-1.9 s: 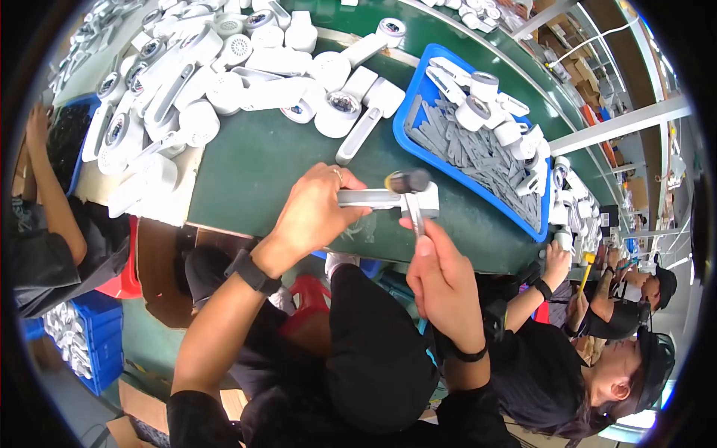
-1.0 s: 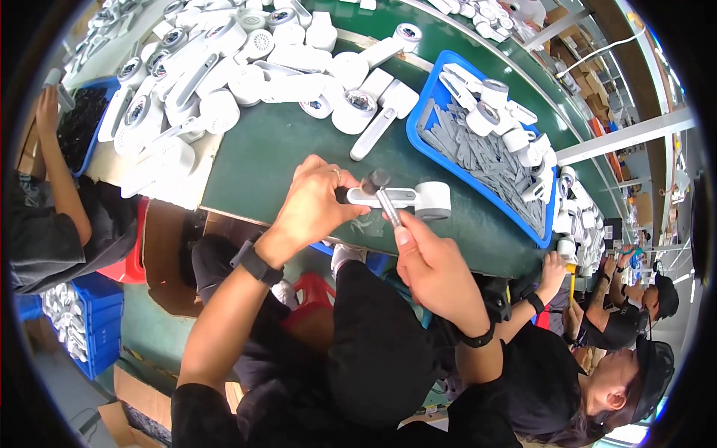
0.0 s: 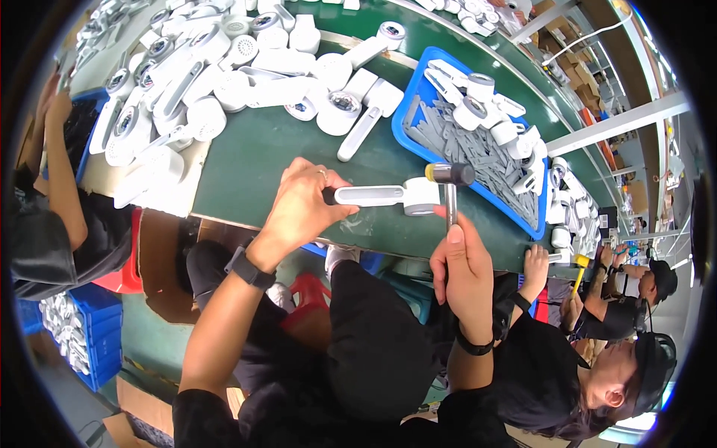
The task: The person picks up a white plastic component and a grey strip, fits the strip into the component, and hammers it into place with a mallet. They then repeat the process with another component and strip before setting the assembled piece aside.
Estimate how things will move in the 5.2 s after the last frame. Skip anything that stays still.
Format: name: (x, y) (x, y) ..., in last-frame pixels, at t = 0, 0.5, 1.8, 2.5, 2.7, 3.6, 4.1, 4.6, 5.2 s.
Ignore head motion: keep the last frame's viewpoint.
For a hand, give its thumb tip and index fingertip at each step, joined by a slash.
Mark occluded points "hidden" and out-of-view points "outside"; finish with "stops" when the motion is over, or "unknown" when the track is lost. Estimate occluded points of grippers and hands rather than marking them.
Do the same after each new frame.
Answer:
mallet with yellow and black head: (450, 204) (481, 202) (459, 208) (461, 207) (466, 204) (462, 195) (443, 199) (479, 207) (473, 206)
white plastic handheld fan body: (456, 97) (456, 97) (456, 97) (456, 97) (459, 103) (389, 214) (373, 197) stops
left hand: (348, 210)/(342, 190) (357, 194)/(352, 202) (165, 5)/(162, 1) (476, 124)/(457, 86) (484, 121)/(452, 88) (336, 249)/(394, 208) (351, 196)/(357, 166) (340, 204)/(353, 151) (406, 111)/(404, 97)
right hand: (453, 229)/(435, 211) (484, 214)/(466, 198) (462, 217)/(445, 202) (447, 215)/(443, 198) (452, 210)/(446, 197) (440, 217)/(437, 189) (426, 204)/(417, 212) (460, 213)/(451, 207) (457, 212)/(449, 207)

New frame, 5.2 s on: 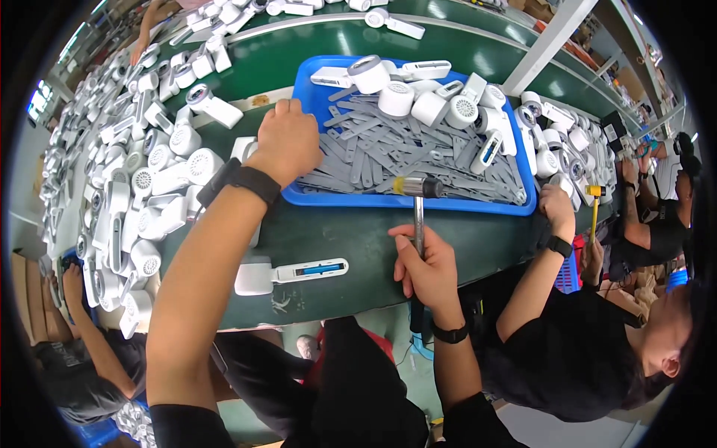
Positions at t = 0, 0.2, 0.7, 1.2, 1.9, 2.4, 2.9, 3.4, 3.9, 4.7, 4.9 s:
mallet with yellow and black head: (419, 221) (418, 223) (418, 223) (424, 222) (432, 220) (390, 287) (393, 236) (382, 222) stops
grey plastic strip: hidden hidden hidden hidden (322, 138) (336, 299) (337, 252) (326, 246) stops
grey plastic strip: hidden hidden hidden hidden (257, 153) (277, 299) hidden hidden hidden hidden hidden
left hand: (308, 149)/(301, 135) (304, 142)/(297, 128) (307, 136)/(298, 124) (319, 94)/(317, 104) (290, 160)/(289, 154) (307, 293)/(312, 283) (284, 283)/(277, 263) (266, 301)/(248, 254) (255, 284)/(247, 242) (248, 259)/(236, 252) (254, 256)/(231, 253)
right hand: (400, 238)/(391, 235) (400, 241)/(391, 235) (399, 240)/(390, 234) (403, 239)/(394, 235) (410, 234)/(398, 230) (363, 303)/(359, 293) (368, 257)/(364, 248) (362, 250)/(353, 242) unknown

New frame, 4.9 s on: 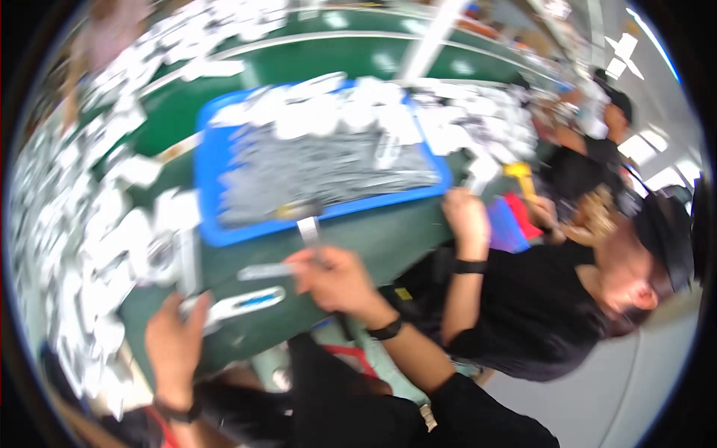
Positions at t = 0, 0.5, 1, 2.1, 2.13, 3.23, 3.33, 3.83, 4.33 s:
mallet with yellow and black head: (311, 237) (303, 260) (291, 264) (279, 260) (279, 259) (263, 273) (262, 271) (288, 260) (321, 293)
white plastic handheld fan body: (230, 307) (231, 306) (235, 305) (236, 302) (236, 301) (242, 301) (240, 303) (253, 299) (248, 298)
grey plastic strip: (266, 271) (260, 294) (252, 299) (251, 297) (252, 297) (250, 300) (248, 301) (260, 294) (261, 292)
grey plastic strip: hidden (216, 323) (223, 325) (234, 335) (234, 335) (223, 336) (227, 336) (248, 335) (252, 333)
left hand: (202, 300)/(181, 303) (237, 319)/(214, 294) (240, 316)/(222, 292) (238, 314)/(226, 296) (238, 314)/(227, 296) (236, 317)/(242, 299) (239, 318)/(244, 303) (237, 320)/(251, 294) (236, 318)/(253, 292)
right hand: (297, 265)/(288, 262) (286, 286)/(280, 280) (280, 290)/(271, 284) (276, 288)/(267, 284) (276, 288)/(268, 283) (262, 289)/(267, 297) (262, 290)/(267, 296) (277, 280)/(272, 281) (329, 302)/(316, 284)

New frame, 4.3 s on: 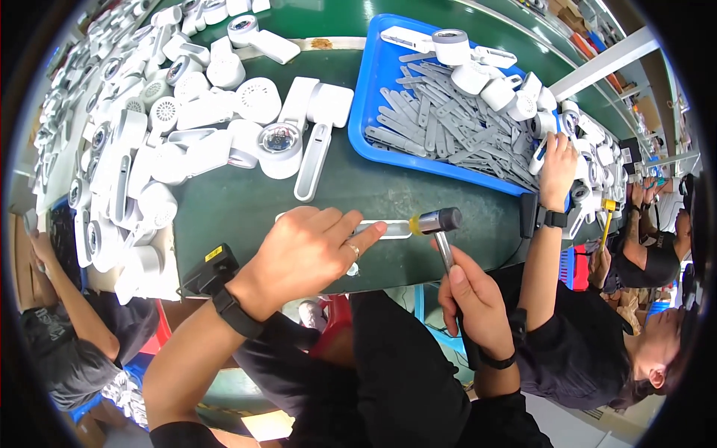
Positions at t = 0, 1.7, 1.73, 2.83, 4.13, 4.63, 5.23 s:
mallet with yellow and black head: (446, 253) (480, 197) (481, 197) (376, 239) (442, 240) (425, 215) (465, 274)
white plastic handheld fan body: (364, 230) (353, 227) (354, 226) (370, 214) (405, 235) (369, 218) (371, 224)
grey plastic strip: (383, 228) (327, 240) (329, 238) (345, 222) hidden hidden hidden
grey plastic strip: (352, 269) (291, 275) (293, 268) hidden (368, 260) (324, 313) (409, 304)
left hand: (338, 246)/(374, 226) (322, 265)/(302, 230) (324, 261)/(305, 229) (343, 234)/(331, 221) (387, 266)/(371, 254) (282, 269)/(359, 249) (411, 310)/(416, 301)
right hand: (457, 266)/(438, 242) (487, 205)/(466, 183) (489, 206)/(467, 183) (388, 265)/(387, 263) (408, 263)/(433, 274) (415, 235)/(425, 208) (431, 299)/(429, 282)

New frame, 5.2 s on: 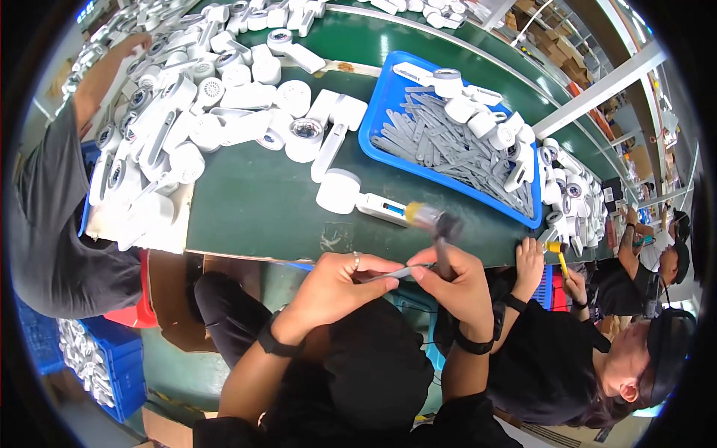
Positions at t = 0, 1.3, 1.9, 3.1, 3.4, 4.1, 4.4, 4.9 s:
mallet with yellow and black head: (441, 252) (436, 206) (431, 199) (432, 193) (425, 192) (432, 205) (430, 201) (450, 234)
white plastic handheld fan body: (367, 203) (371, 204) (376, 207) (372, 205) (378, 207) (388, 213) stops
grey plastic strip: (392, 274) (386, 210) (388, 212) (386, 209) (388, 210) (393, 215) stops
left hand: (394, 278)/(398, 273) (363, 214)/(366, 187) (360, 212)/(362, 199) (365, 213)/(367, 191) (365, 213)/(367, 196) (377, 218)/(388, 200) (380, 221)/(390, 211) (382, 218)/(391, 211)
right hand: (411, 272)/(410, 258) (411, 218)/(406, 210) (412, 218)/(405, 214) (409, 211)/(405, 208) (410, 211)/(405, 208) (412, 211)/(398, 215) (409, 207)/(397, 212) (458, 245)/(438, 233)

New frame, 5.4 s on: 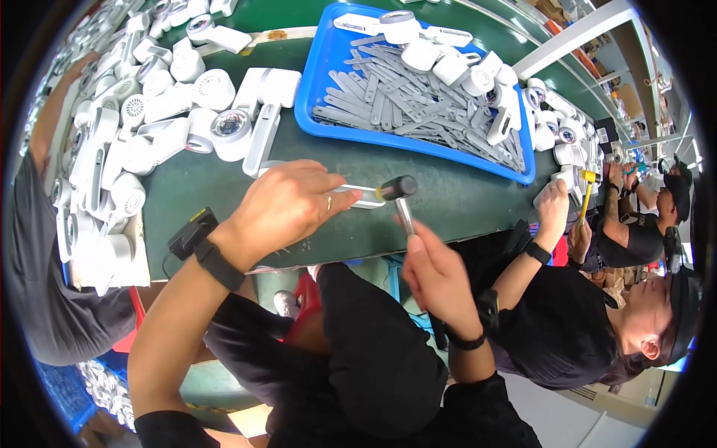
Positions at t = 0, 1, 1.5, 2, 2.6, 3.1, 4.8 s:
mallet with yellow and black head: (406, 217) (428, 181) (343, 204) (332, 203) (323, 213) (433, 168) (420, 204)
white plastic handheld fan body: (347, 194) (294, 203) (318, 181) (322, 182) (327, 182) (322, 175) (102, 85)
grey plastic strip: (358, 195) (274, 224) (297, 193) (300, 194) (302, 194) (298, 186) hidden
left hand: (345, 205)/(352, 195) (270, 246)/(252, 216) (298, 206)/(287, 196) (304, 206)/(291, 196) (309, 206)/(293, 195) (302, 202)/(289, 187) (113, 97)/(109, 94)
right hand: (419, 239)/(403, 216) (432, 197)/(414, 180) (362, 230)/(342, 229) (347, 223)/(336, 227) (337, 230)/(336, 231) (413, 178)/(420, 207) (402, 204)/(404, 218)

